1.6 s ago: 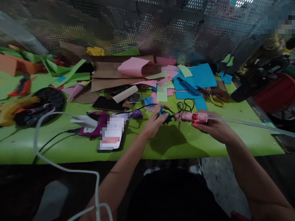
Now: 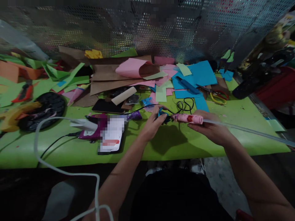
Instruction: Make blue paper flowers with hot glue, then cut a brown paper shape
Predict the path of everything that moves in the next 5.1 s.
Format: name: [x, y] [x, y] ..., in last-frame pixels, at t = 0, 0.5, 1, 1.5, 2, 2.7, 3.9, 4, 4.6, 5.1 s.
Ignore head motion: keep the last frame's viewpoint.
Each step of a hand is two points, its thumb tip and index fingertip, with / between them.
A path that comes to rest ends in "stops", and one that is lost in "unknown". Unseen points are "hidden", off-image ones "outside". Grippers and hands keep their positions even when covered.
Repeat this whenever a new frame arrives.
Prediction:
pink hot glue gun: [191, 119] [193, 118] [205, 112] hidden hidden [231, 115] stops
blue paper flower: [163, 115] [163, 115] [164, 116] [161, 116] [162, 116] [164, 120] [165, 125] [165, 125] [164, 123] [162, 121]
left hand: [167, 114]/[167, 111] [167, 113]/[167, 111] [166, 114]/[166, 111] [163, 113]/[164, 109] [164, 115]/[164, 108] [171, 126]/[168, 109] [172, 131]/[171, 114] [172, 131]/[171, 114] [170, 128]/[168, 113] [163, 121]/[161, 112]
right hand: [188, 123]/[187, 123] [189, 124]/[191, 124] [198, 119]/[195, 115] unknown

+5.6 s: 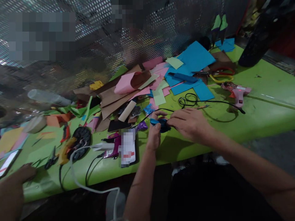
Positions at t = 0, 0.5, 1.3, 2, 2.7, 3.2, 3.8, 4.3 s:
blue paper flower: [161, 125] [162, 125] [161, 123] [162, 123] [164, 123] [165, 120] [166, 116] [166, 118]
left hand: [161, 123]/[163, 116] [159, 122]/[165, 116] [158, 117]/[165, 115] [160, 117]/[166, 115] [161, 117]/[166, 115] [165, 117]/[166, 114] [172, 121]/[169, 113] [172, 120]/[166, 113]
right hand: [173, 121]/[168, 126] [173, 121]/[169, 125] [171, 121]/[169, 123] [168, 126]/[167, 128] [171, 124]/[168, 126] [168, 125]/[169, 127] [174, 119]/[174, 123] [173, 121]/[174, 125]

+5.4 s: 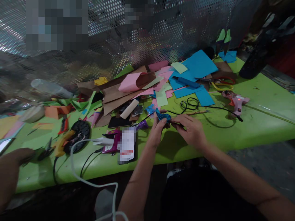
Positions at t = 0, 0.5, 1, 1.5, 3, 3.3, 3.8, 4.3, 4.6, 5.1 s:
blue paper flower: [164, 118] [163, 118] [162, 117] [162, 118] [168, 111] [168, 112] stops
left hand: [166, 119]/[165, 113] [168, 121]/[164, 112] [167, 121]/[164, 111] [168, 121]/[164, 110] [169, 120]/[169, 118] [171, 122]/[171, 119] [171, 119]/[170, 118] stops
right hand: [175, 123]/[169, 123] [175, 123]/[169, 120] [175, 122]/[168, 121] [175, 121]/[168, 122] [172, 116]/[172, 118] [172, 116]/[173, 119] [173, 118]/[171, 121] stops

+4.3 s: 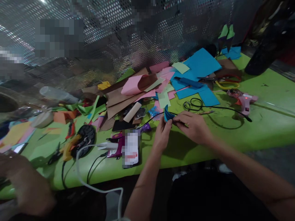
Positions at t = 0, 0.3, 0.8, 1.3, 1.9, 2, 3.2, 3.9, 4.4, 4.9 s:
left hand: [171, 118]/[172, 118] [171, 118]/[172, 117] [172, 118]/[173, 118] [172, 120]/[172, 121] [166, 118]/[168, 121] [165, 117]/[168, 123] [168, 118]/[168, 117] [166, 118]/[168, 121] [166, 119]/[168, 120] [167, 118]/[167, 118]

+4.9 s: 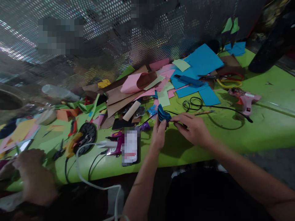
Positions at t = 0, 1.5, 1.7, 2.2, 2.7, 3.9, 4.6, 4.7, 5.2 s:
blue paper flower: [164, 115] [164, 116] [165, 116] [169, 116] [172, 121] [170, 115] [172, 115] stops
left hand: [165, 118]/[166, 117] [165, 119]/[164, 114] [166, 120]/[166, 114] [172, 121]/[169, 115] [174, 124]/[172, 122] [171, 120]/[172, 120] stops

